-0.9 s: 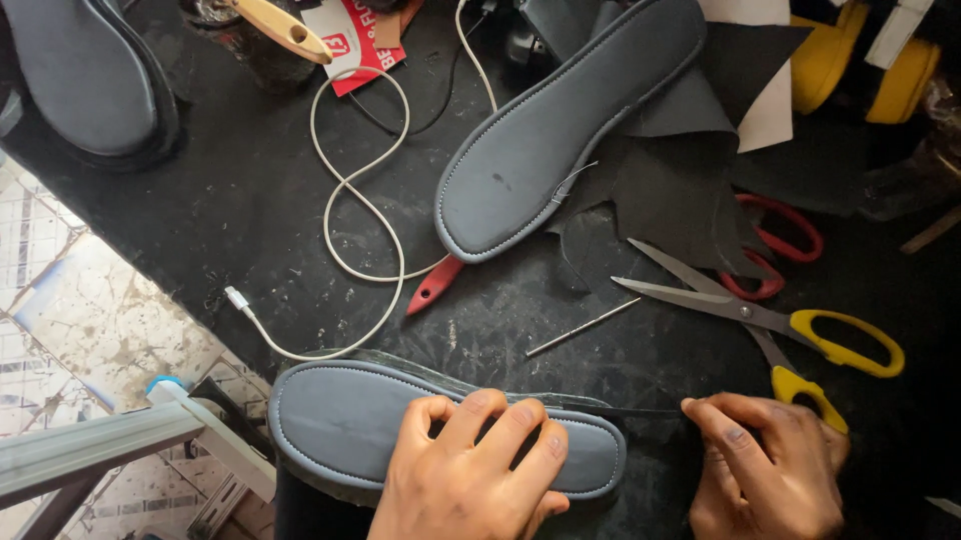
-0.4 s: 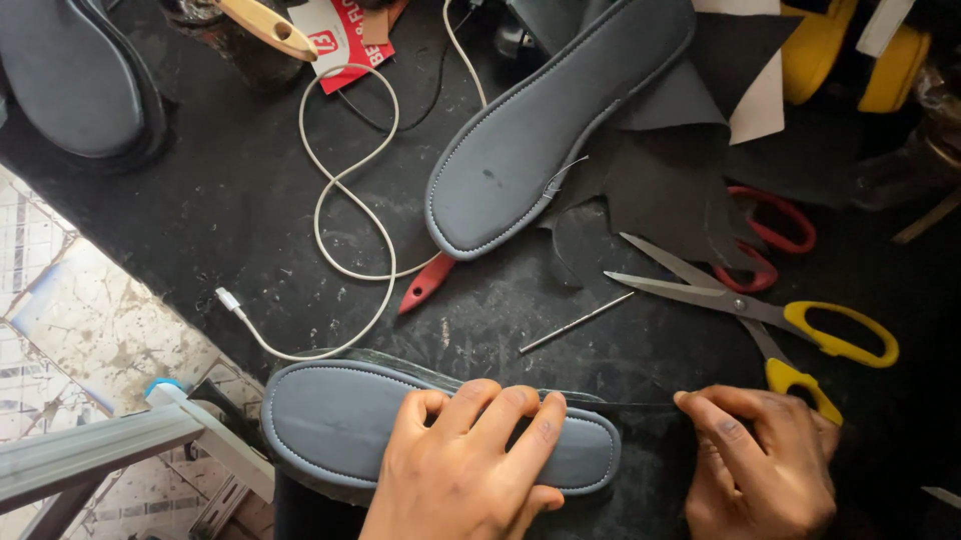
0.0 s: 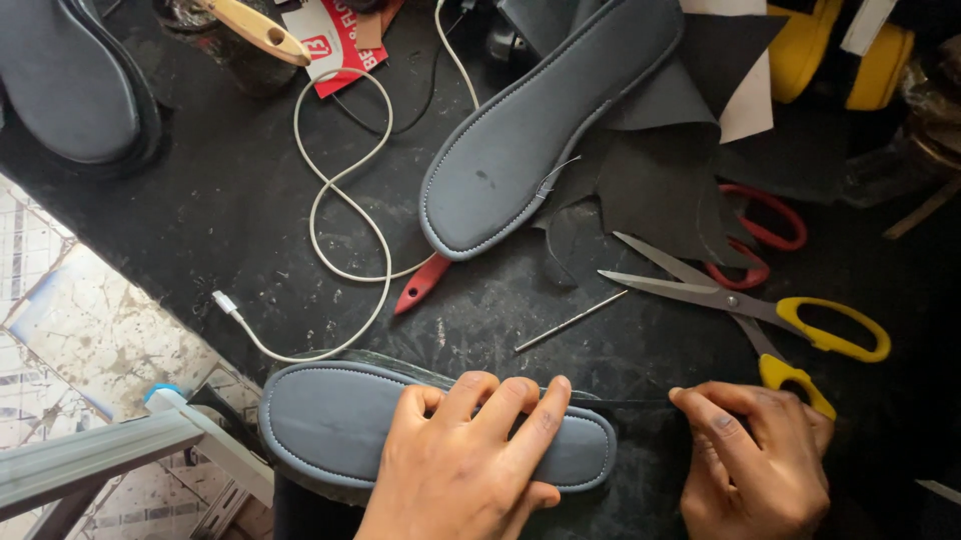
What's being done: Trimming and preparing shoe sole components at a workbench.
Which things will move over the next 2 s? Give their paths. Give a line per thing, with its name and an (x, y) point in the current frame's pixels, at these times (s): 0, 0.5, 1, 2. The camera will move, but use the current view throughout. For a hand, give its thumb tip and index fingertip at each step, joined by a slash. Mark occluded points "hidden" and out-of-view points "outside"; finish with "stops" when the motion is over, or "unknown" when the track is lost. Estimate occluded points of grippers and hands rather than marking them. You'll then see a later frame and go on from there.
thin black strip: (626, 402) (630, 404) (634, 407) (642, 456)
left hand: (563, 499)/(560, 384) (561, 501)/(567, 395) (555, 508)/(568, 404) outside/(577, 457)
right hand: (697, 415)/(684, 391) (698, 420)/(687, 395) (703, 424)/(687, 399) (712, 473)/(700, 460)

